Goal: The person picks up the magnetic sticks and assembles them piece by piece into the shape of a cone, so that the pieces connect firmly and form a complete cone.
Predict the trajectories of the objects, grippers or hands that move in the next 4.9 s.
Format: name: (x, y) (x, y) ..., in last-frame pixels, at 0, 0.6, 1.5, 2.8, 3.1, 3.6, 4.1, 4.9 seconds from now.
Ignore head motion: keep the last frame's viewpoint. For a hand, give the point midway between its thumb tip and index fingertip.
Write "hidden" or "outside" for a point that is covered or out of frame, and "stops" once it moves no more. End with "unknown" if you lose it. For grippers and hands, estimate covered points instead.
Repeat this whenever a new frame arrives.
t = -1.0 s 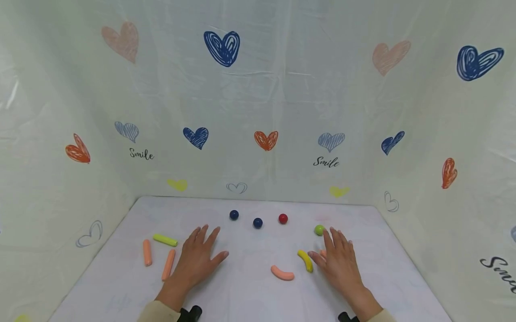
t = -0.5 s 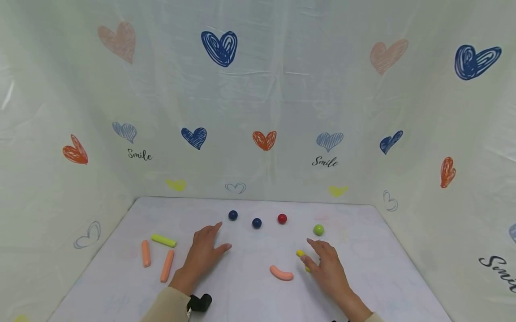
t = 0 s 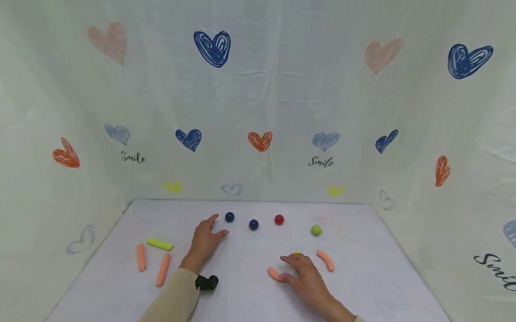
dark blue magnetic ball: (230, 216) (229, 216) (230, 220) (228, 232) (228, 233) (228, 233) (228, 234) (229, 237)
left hand: (218, 225) (227, 217) (228, 222) (226, 234) (226, 235) (226, 236) (226, 236) (227, 241)
right hand: (277, 271) (270, 276) (269, 281) (265, 276) (268, 276) (272, 275) (266, 282) (265, 272)

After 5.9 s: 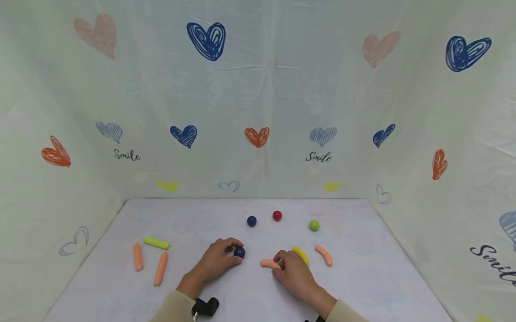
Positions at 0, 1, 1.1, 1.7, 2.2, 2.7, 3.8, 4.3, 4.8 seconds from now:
dark blue magnetic ball: (239, 253) (247, 259) (248, 259) (249, 259) (248, 257) (248, 254) (259, 255) (262, 264) (262, 264)
curved pink magnetic stick: (271, 264) (267, 259) (266, 258) (265, 258) (264, 258) (261, 261) (254, 267) (248, 266) (248, 266)
left hand: (240, 256) (248, 262) (248, 262) (249, 262) (249, 260) (246, 255) (253, 269) stops
right hand: (270, 270) (265, 263) (264, 263) (263, 263) (263, 263) (261, 269) (263, 267) (259, 267) (259, 269)

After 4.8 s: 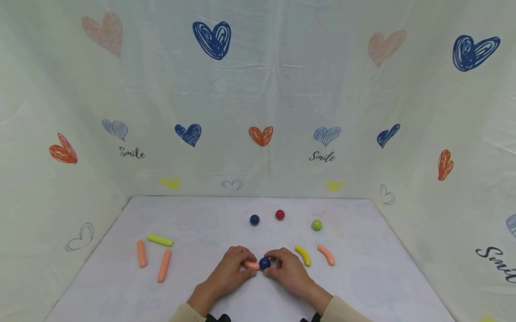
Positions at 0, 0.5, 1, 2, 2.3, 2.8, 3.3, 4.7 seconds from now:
curved yellow magnetic stick: (304, 254) (304, 254) (304, 253) (298, 253) (298, 254) (299, 252) (291, 248) (275, 254)
right hand: (261, 268) (278, 257) (302, 255) (292, 257) (292, 259) (294, 255) (284, 251) (269, 258)

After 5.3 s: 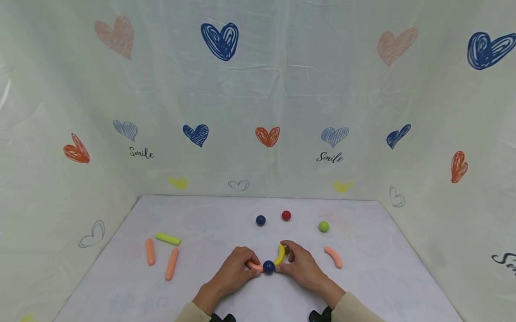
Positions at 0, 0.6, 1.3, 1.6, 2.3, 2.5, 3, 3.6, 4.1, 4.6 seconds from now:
dark blue magnetic ball: (268, 267) (269, 267) (270, 265) (272, 265) (279, 260) stops
curved pink magnetic stick: (254, 266) (255, 267) (255, 268) (256, 269) (267, 271) (268, 272) stops
curved yellow magnetic stick: (281, 255) (281, 254) (279, 252) (278, 252) (276, 244) stops
left hand: (258, 273) (259, 273) (255, 270) (252, 272) (265, 277) (265, 276) (266, 278) (255, 247) (252, 221) (259, 222)

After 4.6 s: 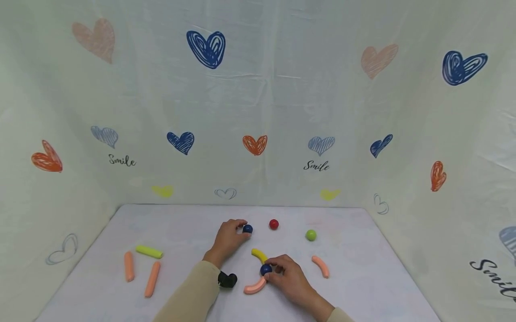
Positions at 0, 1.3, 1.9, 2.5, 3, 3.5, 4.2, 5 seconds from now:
dark blue magnetic ball: (266, 269) (267, 270) (266, 270) (266, 270) (265, 271) (261, 277) (250, 281) (237, 268)
dark blue magnetic ball: (248, 230) (246, 249) (246, 249) (247, 250) (248, 249) (256, 249) (271, 262) (267, 272)
curved pink magnetic stick: (256, 288) (255, 287) (256, 288) (254, 288) (255, 288) (247, 285) (243, 269) (239, 252)
curved yellow magnetic stick: (260, 255) (260, 256) (260, 256) (260, 256) (261, 256) (264, 260) (265, 281) (250, 281)
left hand: (246, 231) (244, 253) (245, 254) (244, 252) (250, 274) (248, 291) (250, 283) (237, 273)

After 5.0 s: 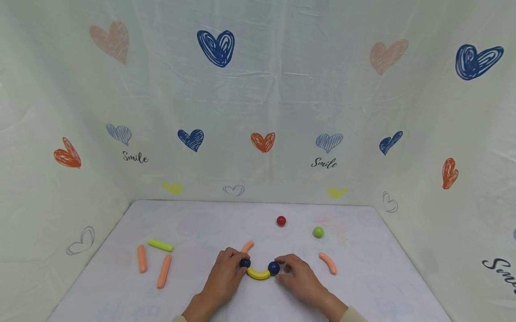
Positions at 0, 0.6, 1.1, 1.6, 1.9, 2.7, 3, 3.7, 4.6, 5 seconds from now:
dark blue magnetic ball: (274, 267) (268, 275) stops
curved pink magnetic stick: (329, 262) (329, 262) (329, 262) (329, 262) (329, 262) (328, 261) (322, 263) (318, 263) (319, 262) (302, 261)
left hand: (245, 268) (256, 280) stops
right hand: (273, 273) (267, 280) (264, 283) (262, 281) (269, 273) (328, 255) (322, 262) (314, 267) (314, 266) (296, 265)

